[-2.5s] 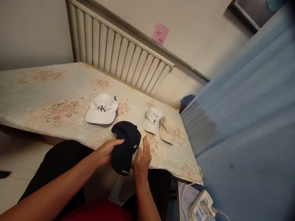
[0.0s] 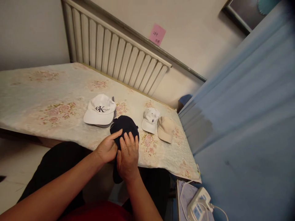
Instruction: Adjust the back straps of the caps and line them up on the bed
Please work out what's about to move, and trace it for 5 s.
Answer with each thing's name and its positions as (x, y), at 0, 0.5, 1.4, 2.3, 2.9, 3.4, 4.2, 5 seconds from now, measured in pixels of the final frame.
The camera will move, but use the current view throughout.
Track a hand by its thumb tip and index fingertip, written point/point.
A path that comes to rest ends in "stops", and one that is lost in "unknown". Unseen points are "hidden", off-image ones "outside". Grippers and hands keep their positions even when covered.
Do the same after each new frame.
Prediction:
dark navy cap with white lettering: (124, 138) (123, 146) (122, 139) (124, 139) (123, 142) (124, 141) (131, 122) (133, 127)
left hand: (123, 133)/(131, 134) (124, 133)/(133, 134) (121, 131)/(130, 129) (123, 134)/(130, 132) (122, 131)/(129, 126) (126, 132)/(129, 126) (135, 129)/(136, 120) (130, 125)/(135, 126)
right hand: (120, 151)/(120, 139) (136, 140)/(138, 131) (123, 147)/(125, 133) (120, 146)/(124, 132) (128, 144)/(133, 130) (128, 143)/(132, 130) (140, 136)/(145, 126) (137, 139)/(144, 129)

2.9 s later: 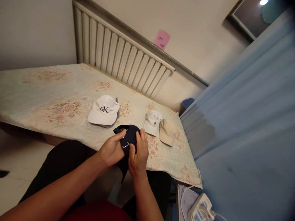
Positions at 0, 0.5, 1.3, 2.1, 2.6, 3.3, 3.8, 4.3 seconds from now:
dark navy cap with white lettering: (127, 142) (128, 141) (135, 124) (137, 129) (138, 131) (138, 138) (135, 144) (129, 150)
left hand: (127, 132)/(134, 127) (131, 133)/(134, 128) (139, 131)/(140, 122) (134, 126)/(139, 127) (136, 120)/(142, 124) (138, 136)/(140, 132) (136, 147)/(141, 139) (134, 134)/(138, 139)
right hand: (132, 145)/(137, 132) (133, 144)/(136, 131) (144, 138)/(149, 128) (141, 141)/(148, 131) (139, 144)/(147, 133) (146, 146)/(153, 135) (140, 147)/(147, 135) (126, 158)/(136, 139)

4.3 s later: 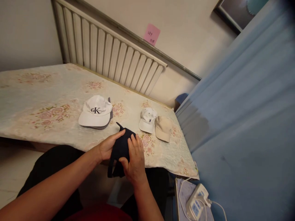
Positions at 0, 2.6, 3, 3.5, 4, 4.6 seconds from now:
dark navy cap with white lettering: (122, 150) (115, 135) (127, 135) (123, 130) (124, 127) (130, 110)
left hand: (127, 133)/(131, 138) (132, 148)/(130, 133) (109, 131)/(116, 135) (113, 138)/(114, 135) (117, 132)/(119, 127) (123, 112)/(125, 110)
right hand: (118, 158)/(128, 138) (135, 136)/(132, 129) (143, 140)/(141, 132) (141, 147)/(143, 143) (135, 142)/(136, 139) (135, 120)/(137, 118)

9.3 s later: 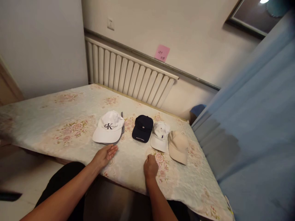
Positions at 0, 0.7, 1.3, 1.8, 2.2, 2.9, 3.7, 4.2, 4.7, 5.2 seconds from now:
white cap with black GK logo: (109, 127) (109, 126) (108, 110) (127, 137) (134, 154) (131, 178) (129, 190) (129, 187) (132, 197) (131, 207)
left hand: (113, 147)/(113, 146) (107, 139)/(107, 139) (105, 124)/(105, 122) (116, 159)/(117, 153) (118, 180)/(121, 172) (115, 163)/(120, 159) (112, 166)/(127, 162) (112, 164)/(120, 161) (117, 169)/(121, 169) (115, 178)/(125, 173)
right hand: (150, 158)/(148, 159) (150, 159)/(148, 159) (150, 158)/(147, 159) (152, 154)/(147, 155) (155, 151)/(154, 146) (157, 162)/(154, 154) unknown

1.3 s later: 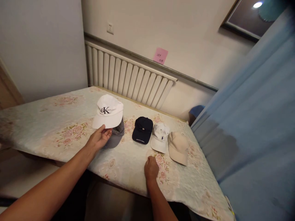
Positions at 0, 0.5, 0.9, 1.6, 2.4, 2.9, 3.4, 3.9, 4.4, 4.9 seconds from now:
white cap with black GK logo: (108, 112) (127, 138) (135, 156) (133, 179) (131, 190) (131, 188) (133, 197) (133, 207) outside outside
left hand: (106, 126)/(106, 124) (118, 161)/(118, 154) (120, 182)/(123, 174) (116, 165)/(122, 161) (114, 168)/(128, 163) (114, 166)/(122, 163) (119, 170)/(123, 171) (117, 179)/(127, 174) (122, 186)/(126, 190) (124, 190)/(128, 188)
right hand: (150, 160)/(147, 160) (153, 156)/(147, 157) (156, 152)/(154, 147) (158, 163)/(155, 155) unknown

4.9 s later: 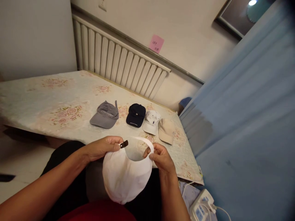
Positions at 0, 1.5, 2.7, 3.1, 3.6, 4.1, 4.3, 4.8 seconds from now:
left hand: (121, 148)/(124, 149) (135, 145)/(136, 146) (133, 147)/(134, 147) (132, 147)/(133, 145) (132, 148)/(132, 146) (129, 153)/(134, 147) (128, 155)/(134, 148) (132, 153)/(133, 149)
right hand: (150, 155)/(149, 152) (137, 143)/(136, 140) (134, 149)/(134, 150) (133, 149)/(132, 148) (132, 152)/(128, 148) stops

